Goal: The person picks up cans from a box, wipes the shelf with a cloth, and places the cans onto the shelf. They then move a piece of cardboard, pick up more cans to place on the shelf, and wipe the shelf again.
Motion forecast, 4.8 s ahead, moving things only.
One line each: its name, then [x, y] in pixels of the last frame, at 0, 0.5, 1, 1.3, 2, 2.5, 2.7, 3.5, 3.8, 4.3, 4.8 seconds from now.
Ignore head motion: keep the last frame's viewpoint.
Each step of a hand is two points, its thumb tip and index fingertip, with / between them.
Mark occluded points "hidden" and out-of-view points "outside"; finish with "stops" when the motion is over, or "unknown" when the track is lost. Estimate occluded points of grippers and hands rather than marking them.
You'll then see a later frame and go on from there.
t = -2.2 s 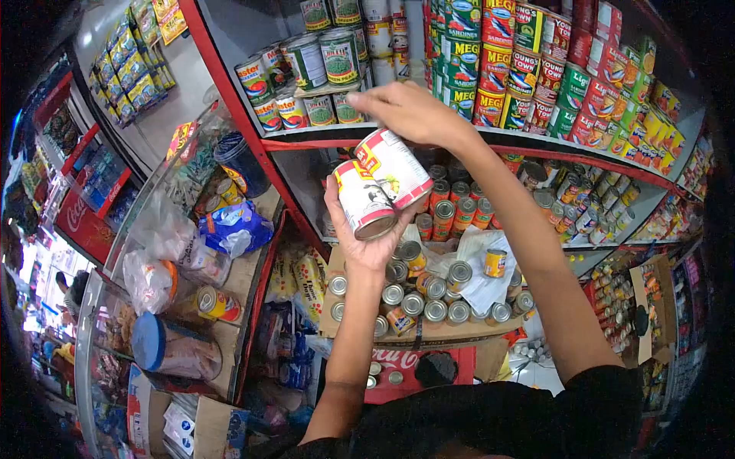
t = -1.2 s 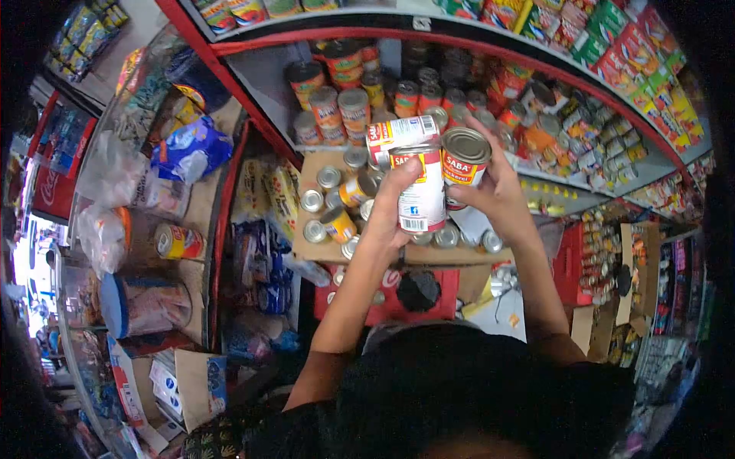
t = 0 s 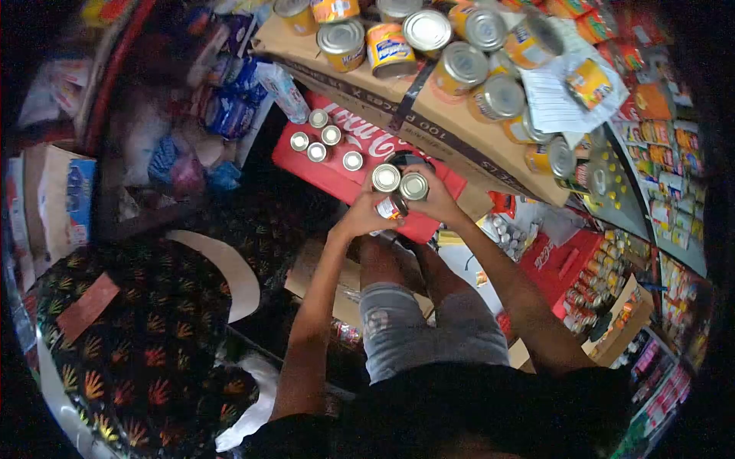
white and pink Saba can: [390, 208] [379, 175] [362, 171] [361, 155] stops
white and pink Saba can: [386, 179] [368, 155] [357, 137] stops
white and pink Saba can: [413, 186] [385, 152] [378, 142] stops
left hand: [400, 225]/[401, 195] [388, 189]/[383, 162] [370, 181]/[353, 167] [370, 167]/[347, 155] [347, 148]/[334, 128] unknown
right hand: [407, 202]/[403, 170] [385, 164]/[383, 142] [389, 156]/[396, 144] [391, 162]/[397, 155] [403, 192]/[408, 159] unknown

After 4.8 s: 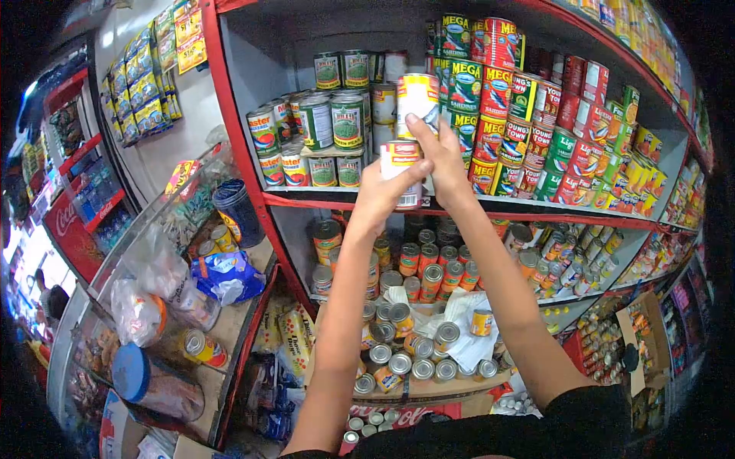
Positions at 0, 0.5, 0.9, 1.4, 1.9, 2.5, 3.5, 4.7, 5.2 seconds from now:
white and yellow Saba can: [418, 103] [380, 178] [380, 221] [396, 227] [388, 227] [395, 232] [372, 261] [414, 434] [401, 432]
white and pink Saba can: [401, 172] [350, 202] [354, 245] [372, 247] [367, 246] [374, 250] [344, 288] [422, 448] [414, 441]
stack of two white and yellow cans: [385, 120] [385, 120] [385, 120] [385, 120] [387, 120] [387, 120] [398, 122] [434, 421] [413, 417]
left hand: [428, 167]/[424, 161] [334, 186]/[367, 161] [343, 230]/[365, 202] [370, 234]/[385, 210] [365, 232]/[381, 216] [373, 236]/[384, 220] [335, 278]/[352, 246] [438, 453]/[426, 439] [423, 443]/[411, 432]
right hand: [416, 117]/[411, 112] [405, 128]/[400, 134] [370, 126]/[393, 110] [377, 128]/[401, 113] [373, 119]/[386, 106] [375, 123]/[394, 111] [386, 123]/[409, 110] [427, 431]/[430, 415] [407, 426]/[409, 413]

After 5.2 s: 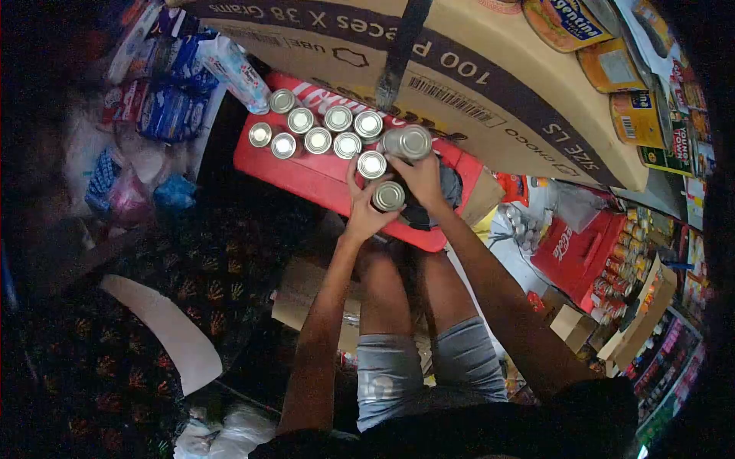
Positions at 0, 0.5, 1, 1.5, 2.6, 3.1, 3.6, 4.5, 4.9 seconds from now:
white and pink Saba can: [388, 196] [347, 175] stops
black cloth: [436, 193] [424, 195] [418, 230] [237, 156] hidden hidden hidden hidden hidden
left hand: [401, 208]/[390, 176] [369, 179]/[340, 164] [387, 220]/[365, 192] [232, 167]/[230, 168] unknown
right hand: [389, 159]/[403, 134] [400, 175]/[423, 141] [416, 222]/[418, 198] [407, 176]/[401, 170] unknown

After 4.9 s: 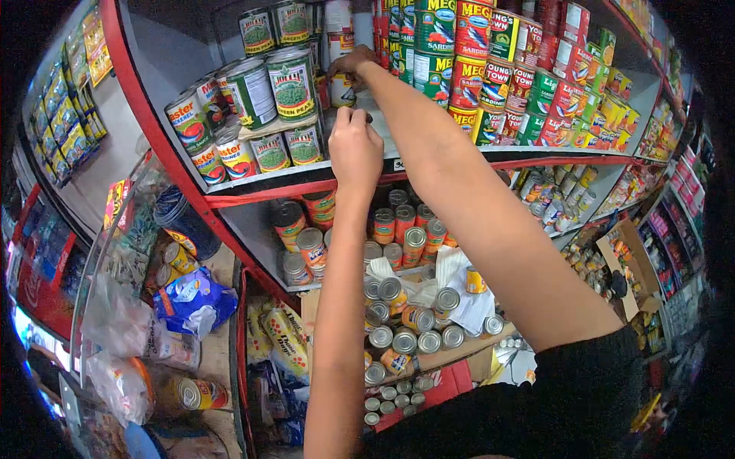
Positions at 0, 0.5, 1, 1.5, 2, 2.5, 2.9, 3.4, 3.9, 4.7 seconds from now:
white can with pink rim: [339, 16] [344, 7] [340, 8] outside [555, 62] [620, 309] [596, 329] [584, 346] [578, 347] [580, 354]
white Saba can with red logo: [341, 46] [345, 32] [337, 33] [355, 45] [493, 139] [568, 319] [562, 345] [556, 365] stops
white and yellow can: [342, 88] [345, 82] [347, 92] [349, 106] [432, 185] hidden hidden hidden hidden hidden
left hand: [364, 124]/[365, 119] [364, 124]/[364, 119] [368, 81]/[376, 58] outside [552, 104]/outside [578, 318]/[601, 299] [578, 344]/[560, 313] [567, 365]/[552, 338] [563, 361]/[549, 345] [566, 368]/[553, 354]
right hand: [328, 73]/[346, 64] [326, 66]/[343, 60] [316, 69]/[347, 52] [324, 81]/[359, 65] [433, 171]/[447, 148] [531, 341]/[535, 312] [543, 364]/[541, 340] [544, 379]/[543, 356] [548, 381]/[542, 362] [550, 378]/[547, 364]

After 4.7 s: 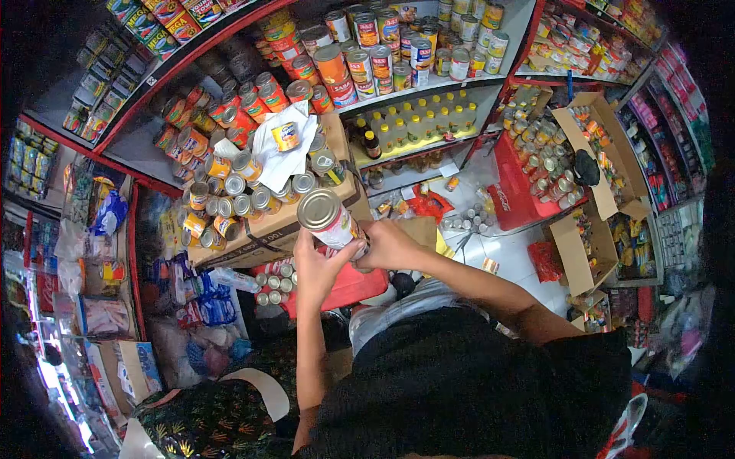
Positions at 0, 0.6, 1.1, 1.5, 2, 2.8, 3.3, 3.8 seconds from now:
white can with pink rim: [325, 218] [328, 240] [335, 260] [338, 267] [328, 259] [334, 278] [333, 274] [341, 282]
white Saba can with red logo: [353, 242] [352, 254] hidden hidden hidden [332, 267] stops
green Young's Town sardine can: hidden hidden hidden hidden hidden [453, 54] [464, 50] [406, 92]
left hand: [359, 244]/[330, 218] [351, 259]/[336, 243] [358, 279]/[339, 258] [352, 269]/[335, 261] [339, 262]/[324, 257] [348, 277]/[340, 278] [347, 271]/[341, 272] [353, 277]/[344, 275]
right hand: [361, 257]/[361, 236] [359, 269]/[353, 244] [358, 293]/[352, 270] [353, 274]/[348, 257] [343, 251]/[334, 237] [447, 62]/[450, 48] [451, 50]/[456, 42] [415, 89]/[411, 87]

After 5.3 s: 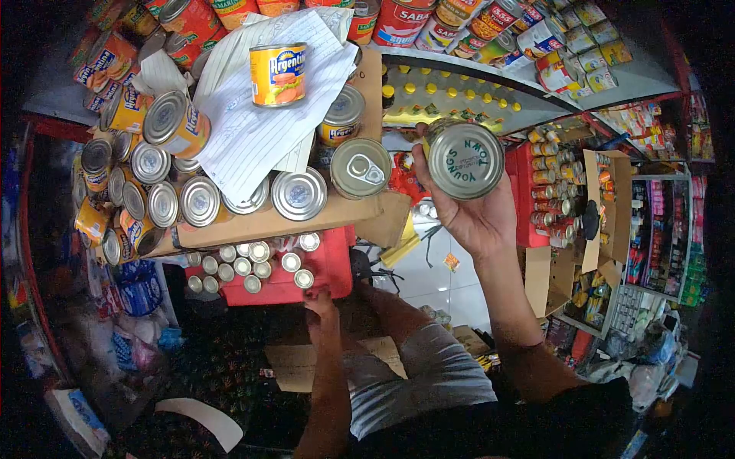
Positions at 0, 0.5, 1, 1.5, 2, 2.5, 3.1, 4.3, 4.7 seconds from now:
green Young's Town sardine can: [463, 160] [527, 246] outside outside hidden hidden hidden hidden hidden
left hand: [325, 305]/[310, 297] [396, 296]/[378, 261] outside outside unknown
right hand: [486, 134]/[440, 129] [519, 294]/[593, 128] unknown

